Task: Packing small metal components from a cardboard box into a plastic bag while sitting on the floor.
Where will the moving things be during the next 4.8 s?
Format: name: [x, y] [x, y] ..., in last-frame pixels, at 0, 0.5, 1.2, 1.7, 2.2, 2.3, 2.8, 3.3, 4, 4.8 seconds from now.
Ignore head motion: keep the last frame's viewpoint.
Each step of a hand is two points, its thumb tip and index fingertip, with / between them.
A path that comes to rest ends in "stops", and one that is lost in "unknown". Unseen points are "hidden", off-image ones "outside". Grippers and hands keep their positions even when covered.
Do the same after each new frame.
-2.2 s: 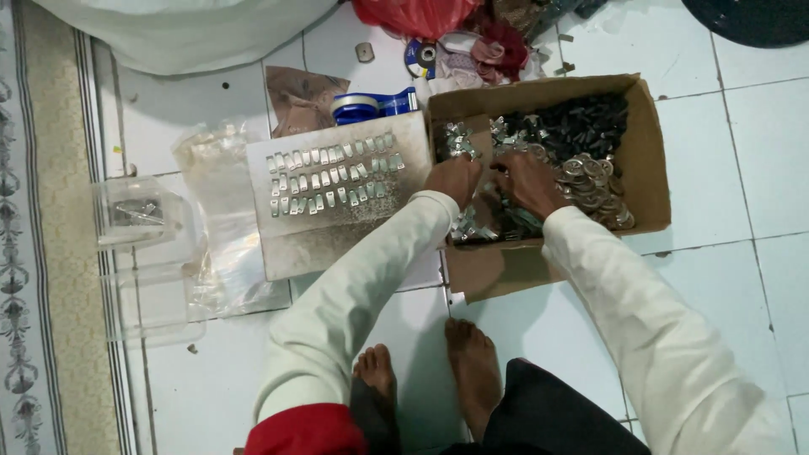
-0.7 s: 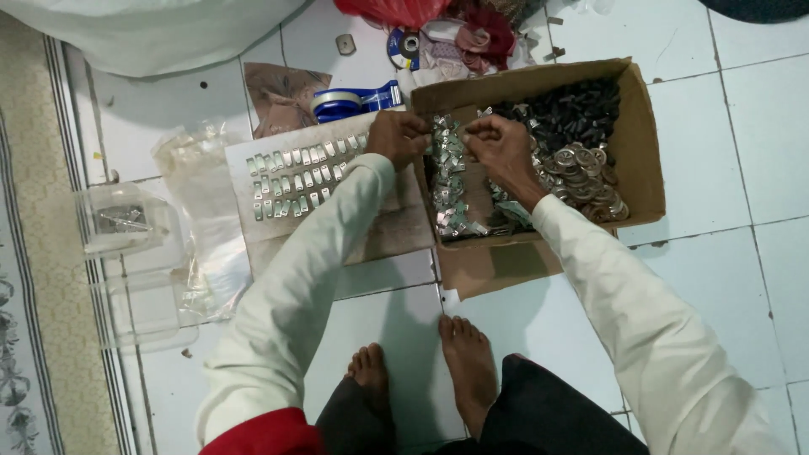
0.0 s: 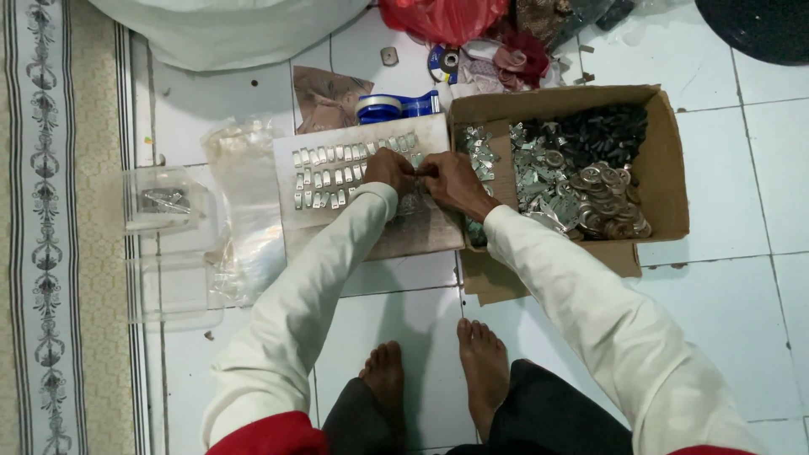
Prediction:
clear plastic bag: [247, 209] [247, 209] [247, 209] [247, 209] [247, 209] [244, 193] [198, 257] [253, 217] [276, 189] [230, 219]
left hand: [412, 181]/[414, 174] [395, 176]/[398, 169] [235, 222]/[228, 224] [268, 240]/[240, 245] [242, 243]/[235, 239] [238, 236]/[237, 235] [195, 244]/[195, 245] [221, 217]/[220, 218] [216, 202]/[211, 197] [207, 142]/[207, 140]
right hand: [425, 178]/[419, 170] [427, 169]/[421, 160] [289, 214]/[287, 208] [277, 267]/[277, 243] [269, 254]/[260, 243] [267, 254]/[266, 251] [249, 155]/[246, 170] [304, 163]/[307, 160] [351, 138]/[357, 143] [332, 154]/[336, 145]

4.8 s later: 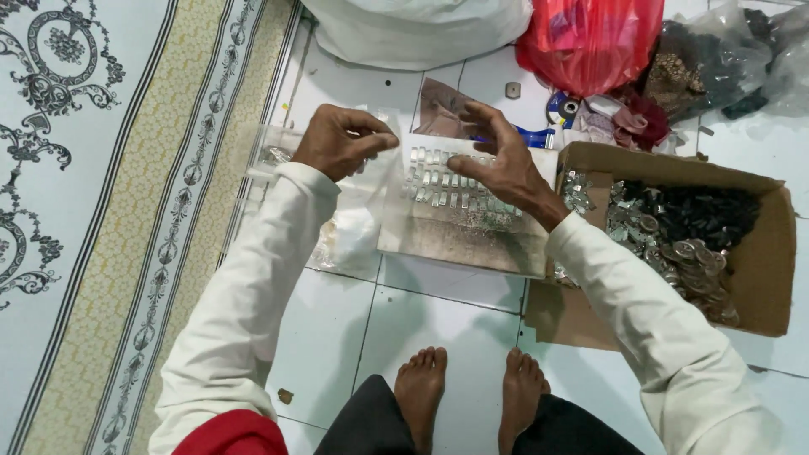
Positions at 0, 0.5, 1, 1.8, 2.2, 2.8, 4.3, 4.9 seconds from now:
clear plastic bag: [373, 183] [403, 177] [426, 183] [427, 199] [426, 190] [434, 170] [412, 176] [417, 182]
left hand: [369, 119]/[367, 117] [383, 121]/[375, 110] [415, 155]/[418, 161] [421, 184]/[423, 172] [429, 172]/[417, 149] [420, 166]/[419, 174] [389, 165]/[387, 162] [402, 176]/[406, 168]
right hand: [462, 157]/[466, 151] [447, 155]/[450, 150] [464, 141]/[450, 128] [442, 180]/[435, 177] [435, 184]/[429, 178] [412, 193]/[429, 191] [416, 175]/[420, 184] [426, 171]/[422, 168]

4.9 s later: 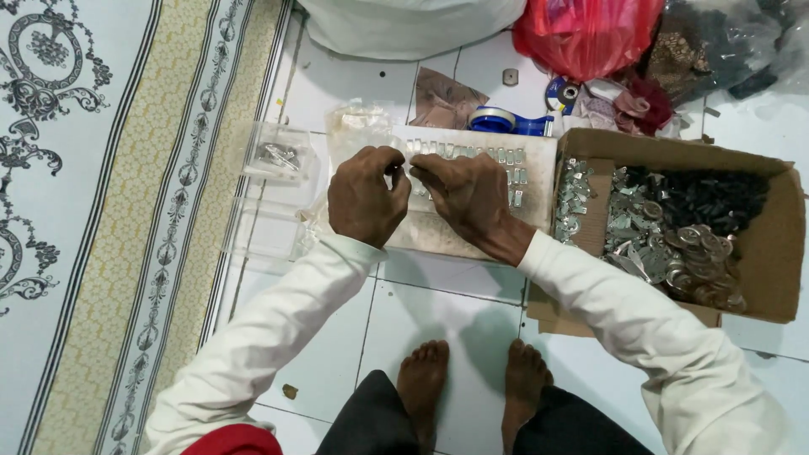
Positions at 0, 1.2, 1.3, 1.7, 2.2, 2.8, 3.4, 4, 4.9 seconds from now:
clear plastic bag: [410, 183] [413, 185] [415, 185] [420, 189] [421, 194] [414, 193] [418, 196] [420, 196] [418, 185]
first bunch of silver metal clips: [516, 155] [516, 155] [516, 155] [516, 155] [516, 157] [517, 158] [514, 159] [519, 146] [481, 130]
left hand: [396, 174]/[400, 166] [404, 170]/[408, 162] [408, 172]/[411, 160] [400, 194]/[399, 172] [400, 184]/[404, 178] [392, 181]/[395, 180] [393, 180]/[396, 176] [398, 181]/[398, 173] [395, 169]/[398, 169]
right hand: [422, 168]/[418, 165] [407, 187]/[401, 164] [402, 191]/[401, 156] [404, 198]/[410, 168] [492, 148]/[486, 138] [500, 162]/[523, 159] [504, 161]/[520, 157] [520, 149]/[525, 152] [485, 131]/[481, 126]

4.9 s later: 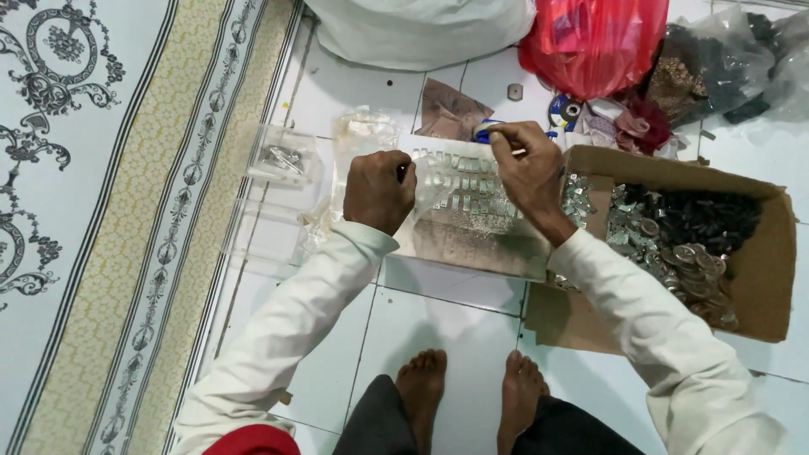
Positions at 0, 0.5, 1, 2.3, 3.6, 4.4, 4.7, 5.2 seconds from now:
second bunch of silver metal clips: [484, 166] [487, 164] [489, 166] [429, 185] hidden hidden hidden hidden
third bunch of silver metal clips: [464, 163] [464, 163] [464, 163] hidden [477, 158] [473, 130] [430, 181] hidden
right hand: [498, 136]/[493, 131] [477, 171]/[496, 165] [480, 172]/[500, 165] [444, 188]/[437, 179] [474, 160]/[483, 162] [470, 138]/[480, 122] [435, 184]/[436, 172] [453, 158]/[464, 154]

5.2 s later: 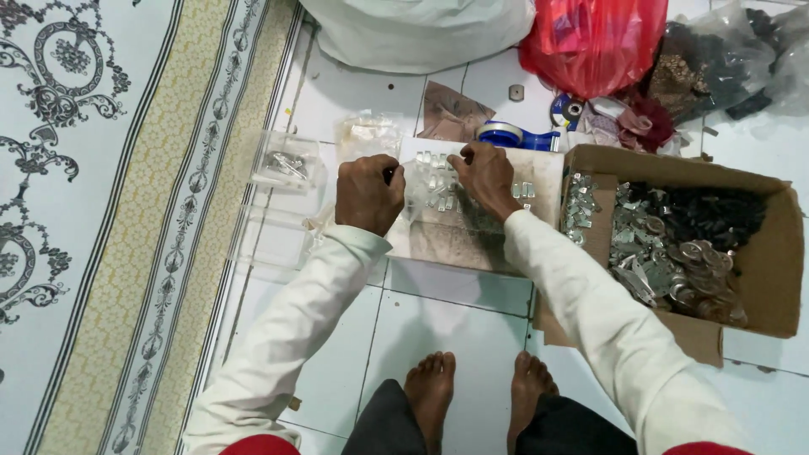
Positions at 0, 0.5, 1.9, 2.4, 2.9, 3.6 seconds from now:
clear plastic bag: [422, 187] [413, 193] [416, 194] [413, 199] [411, 194] [405, 197]
fourth bunch of silver metal clips: [449, 159] [444, 154] [458, 144] hidden hidden hidden
fifth bunch of silver metal clips: [423, 157] [423, 157] [423, 157] hidden hidden [446, 154]
left hand: [398, 171]/[398, 169] [389, 179]/[389, 176] [392, 178]/[393, 176] [395, 173]/[395, 172] [385, 176]/[385, 173] [379, 179]/[380, 177]
right hand: [453, 159]/[463, 155] [443, 162]/[454, 158] [453, 149]/[456, 141] [412, 182]/[409, 169] [421, 159]/[445, 147] [444, 155]/[451, 155]

